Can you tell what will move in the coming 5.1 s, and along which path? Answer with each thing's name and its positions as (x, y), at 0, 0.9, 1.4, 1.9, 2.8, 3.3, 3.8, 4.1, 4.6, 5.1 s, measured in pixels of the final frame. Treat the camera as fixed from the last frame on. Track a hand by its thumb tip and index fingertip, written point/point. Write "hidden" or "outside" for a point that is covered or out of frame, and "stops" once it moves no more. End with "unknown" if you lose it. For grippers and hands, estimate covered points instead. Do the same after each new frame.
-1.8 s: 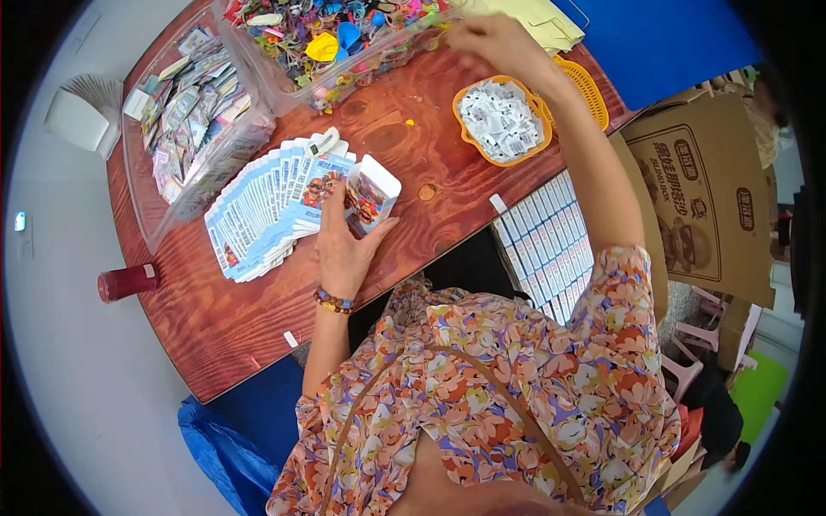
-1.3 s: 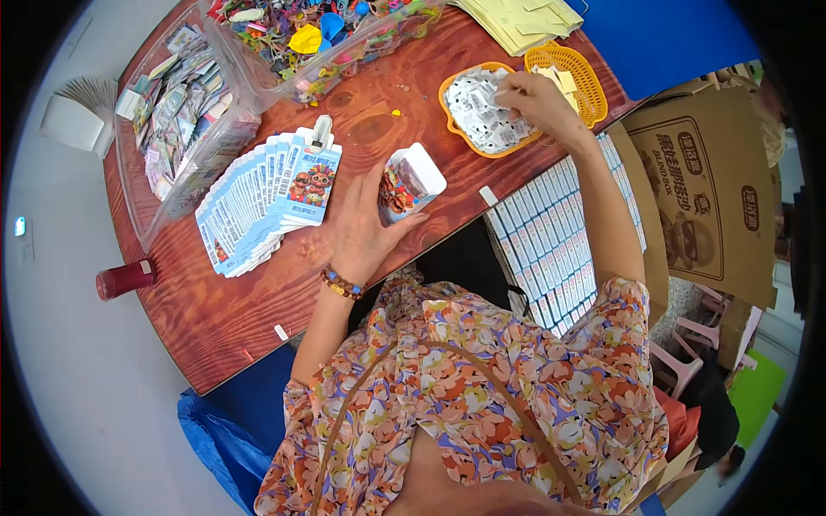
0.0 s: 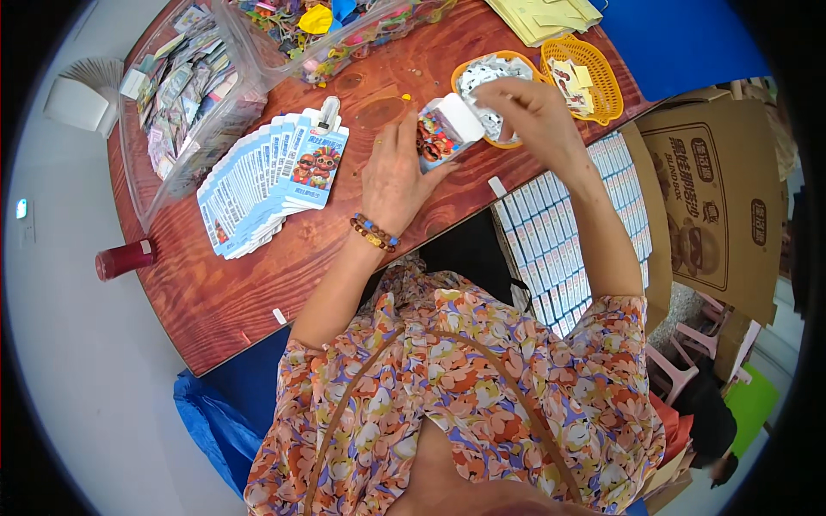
light blue cartoon box: (443, 133) (406, 151) (422, 148) (425, 146) (403, 154) (399, 183) (407, 195) (412, 197) (416, 200) (446, 200)
pale yellow cutout card: hidden (578, 73) (589, 73) (433, 135) hidden hidden hidden hidden hidden hidden
left hand: (448, 170)/(412, 115) (428, 177)/(385, 129) (438, 178)/(394, 124) (440, 176)/(398, 124) (395, 165)/(370, 123) (390, 184)/(380, 150) unknown
right hand: (482, 104)/(472, 98) (579, 69)/(584, 75) (599, 65)/(601, 69) (447, 118)/(449, 112) (435, 148)/(423, 126) (424, 157)/(409, 144) (426, 151)/(413, 147) (428, 160)/(412, 152) (439, 174)/(420, 160) (469, 183)/(455, 160)

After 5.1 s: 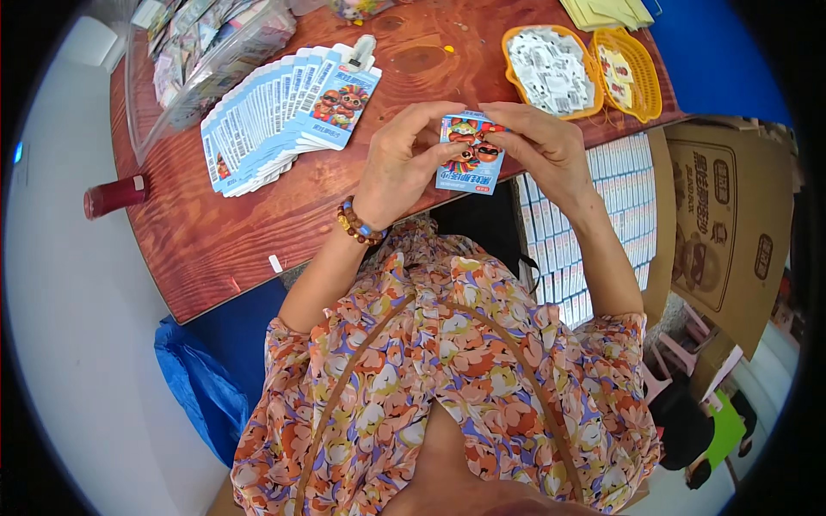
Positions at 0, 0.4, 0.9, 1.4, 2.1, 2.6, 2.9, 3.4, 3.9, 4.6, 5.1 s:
light blue cartoon box: (471, 154) (490, 161) (654, 270) hidden hidden hidden hidden hidden hidden hidden hidden
light blue cartoon box: (338, 104) (338, 104) (338, 104) (338, 104) (324, 104) (334, 120) (358, 111) (373, 114) (384, 130) (375, 118) (391, 120)
left hand: (460, 152)/(460, 108) (478, 160)/(486, 124) (495, 201)/(509, 160) (392, 175)/(393, 147) (335, 96)/(293, 75) (318, 99)/(305, 83) (367, 136)/(310, 83) (364, 115)/(341, 92) (372, 126)/(354, 90) (380, 127)/(356, 104) (381, 125)/(363, 97)
right hand: (499, 139)/(488, 114) (514, 156)/(509, 126) (658, 263)/(663, 264) (639, 268)/(644, 264) (683, 184)/(692, 169) (344, 60)/(337, 56) (355, 72)/(350, 71) (389, 97)/(388, 61) (411, 83)/(401, 82) (413, 96)/(412, 68) (417, 111)/(414, 72)

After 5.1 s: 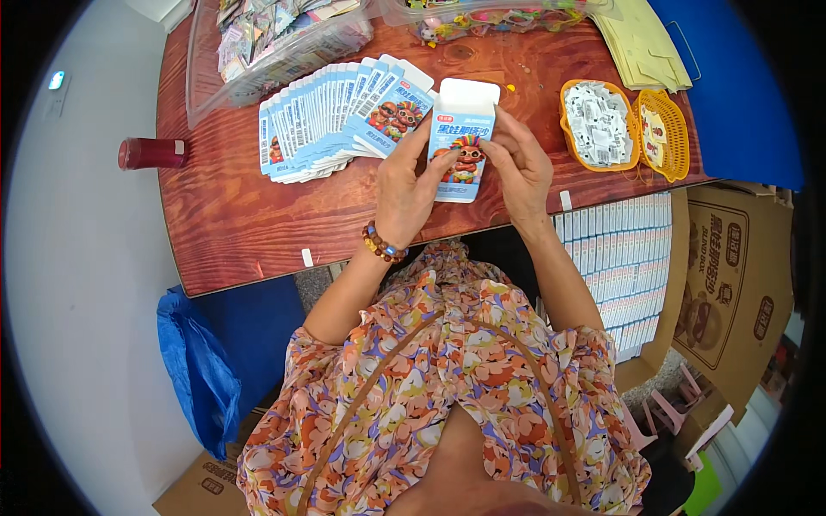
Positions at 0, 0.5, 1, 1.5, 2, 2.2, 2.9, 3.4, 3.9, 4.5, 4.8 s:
light blue cartoon box: (460, 152) (466, 184) (471, 208) (470, 215) (468, 214) (472, 211) (474, 211) (466, 213) (434, 163) (314, 155) (308, 152)
pink card packet: hidden hidden hidden hidden hidden hidden hidden hidden (298, 30) (298, 30) (276, 43)
left hand: (453, 156)/(439, 125) (459, 180)/(447, 135) (462, 198)/(457, 159) (467, 203)/(451, 157) (468, 204)/(451, 153) (468, 204)/(457, 149) (472, 199)/(470, 161) (467, 198)/(464, 171) (463, 181)/(391, 110) (361, 165)/(304, 135) (354, 164)/(295, 134)
right hand: (486, 149)/(491, 112) (494, 161)/(488, 141) (501, 152)/(489, 146) (493, 172)/(480, 164) (494, 173)/(485, 163) (490, 178)/(482, 166) (500, 187)/(487, 166) (496, 183)/(487, 171) (450, 143)/(434, 144) (310, 37)/(309, 27) (322, 24)/(327, 15)

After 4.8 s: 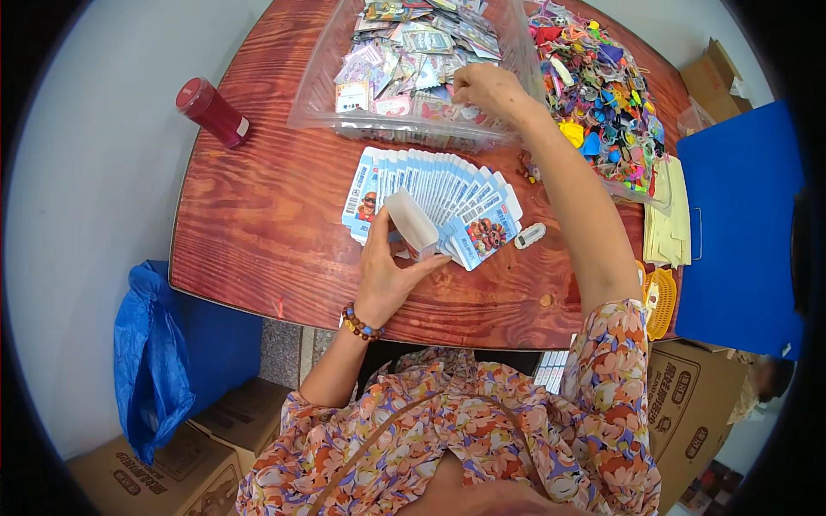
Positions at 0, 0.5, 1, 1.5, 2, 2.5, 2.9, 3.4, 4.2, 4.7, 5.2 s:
light blue cartoon box: (410, 227) (460, 213) (508, 230) (485, 220) (520, 236) (507, 231) (521, 235) (533, 254) (547, 268) (555, 287) (562, 288)
small white toy car: (529, 236) (529, 236) (527, 233) (524, 230) (551, 225) hidden hidden hidden hidden hidden hidden
yellow plastic toy: (572, 134) (572, 134) (572, 134) (572, 134) (572, 134) (561, 130) (592, 177) (547, 238) hidden hidden hidden
pink card packet: (435, 107) (528, 145) (554, 254) hidden hidden hidden hidden hidden hidden hidden hidden
left hand: (444, 258)/(398, 200) (473, 248)/(437, 195) (510, 261)/(493, 200) (489, 251)/(471, 198) (508, 262)/(512, 207) (500, 263)/(493, 203) (509, 265)/(510, 207) (518, 279)/(533, 225) (532, 293)/(550, 243) (541, 312)/(557, 260) (544, 312)/(562, 261)
right hand: (455, 103)/(460, 96) (560, 118)/(556, 110) (561, 233)/(562, 221) (530, 224)/(534, 220) (562, 228)/(561, 221) (574, 125)/(571, 119) (603, 180)/(597, 177) (563, 261)/(566, 259) (581, 282)/(566, 265) (606, 275)/(611, 276) (628, 279)/(625, 282)

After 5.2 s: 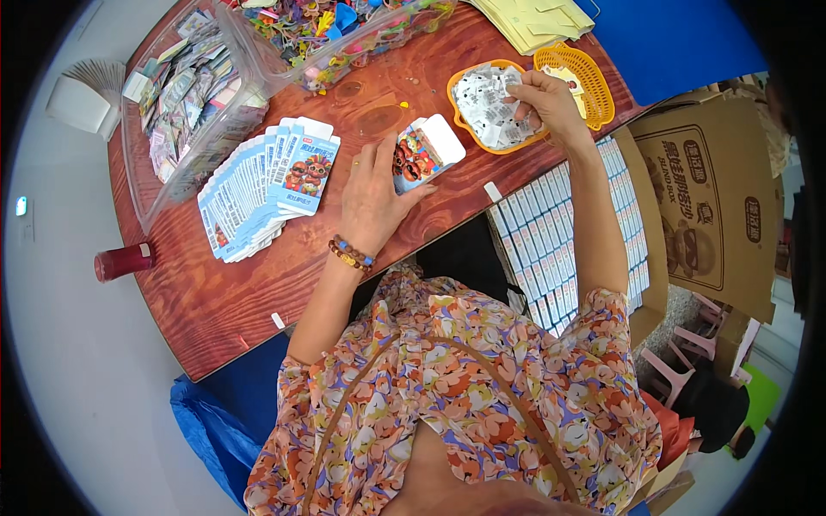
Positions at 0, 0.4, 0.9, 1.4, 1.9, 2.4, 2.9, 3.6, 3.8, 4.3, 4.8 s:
light blue cartoon box: (422, 155) (419, 155) (427, 153) (435, 147) (422, 147) (415, 146) (395, 147) (416, 153) (431, 151) (413, 154) (404, 144)
small white sachet: hidden (496, 93) (513, 80) (454, 126) (437, 133) hidden hidden hidden hidden hidden hidden
pale yellow cutout card: hidden hidden hidden hidden hidden hidden hidden (576, 85) (556, 83) (422, 141) (409, 134)
left hand: (428, 191)/(393, 133) (426, 191)/(391, 134) (432, 189)/(399, 130) (440, 184)/(408, 120) (435, 179)/(395, 124) (429, 177)/(387, 123) (420, 176)/(372, 135) (434, 184)/(393, 131) (440, 183)/(401, 130) (429, 185)/(387, 132) (423, 173)/(375, 131)
right hand: (508, 87)/(510, 92) (493, 95)/(501, 96) (511, 89)/(512, 99) (461, 128)/(459, 116) (445, 141)/(458, 139) (440, 138)/(448, 131) (528, 83)/(522, 73) (585, 79)/(587, 81) (568, 86)/(561, 85) (441, 137)/(438, 130) (447, 145)/(443, 124)

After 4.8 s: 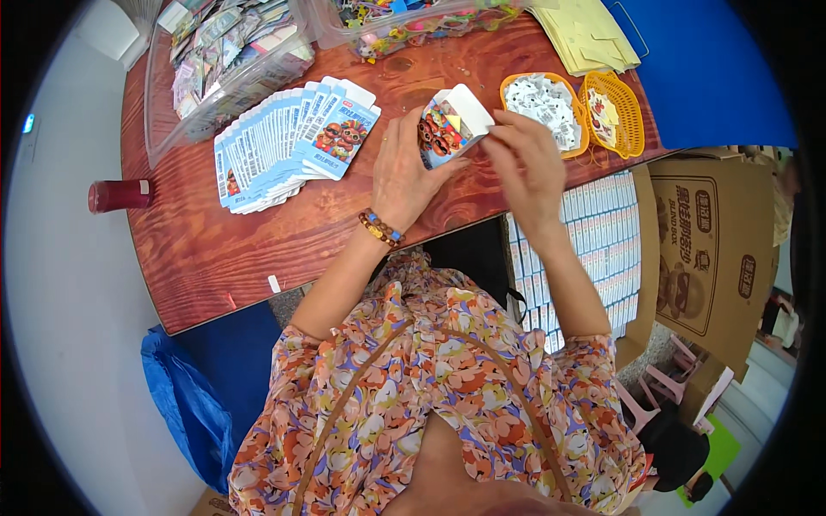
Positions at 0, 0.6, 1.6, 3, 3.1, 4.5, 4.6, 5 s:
light blue cartoon box: (448, 129) (445, 151) (447, 191) (461, 191) (464, 193) (638, 302) stops
left hand: (459, 162)/(423, 110) (435, 158)/(418, 114) (439, 188)/(428, 147) (453, 184)/(451, 148) (455, 185)/(453, 149) (470, 228)/(482, 204) (471, 227)/(483, 203) (466, 223)/(476, 200)
right hand: (495, 140)/(497, 119) (464, 150)/(459, 126) (468, 157)/(452, 145) (486, 181)/(478, 153) (488, 183)/(482, 154) (639, 307)/(644, 302) stops

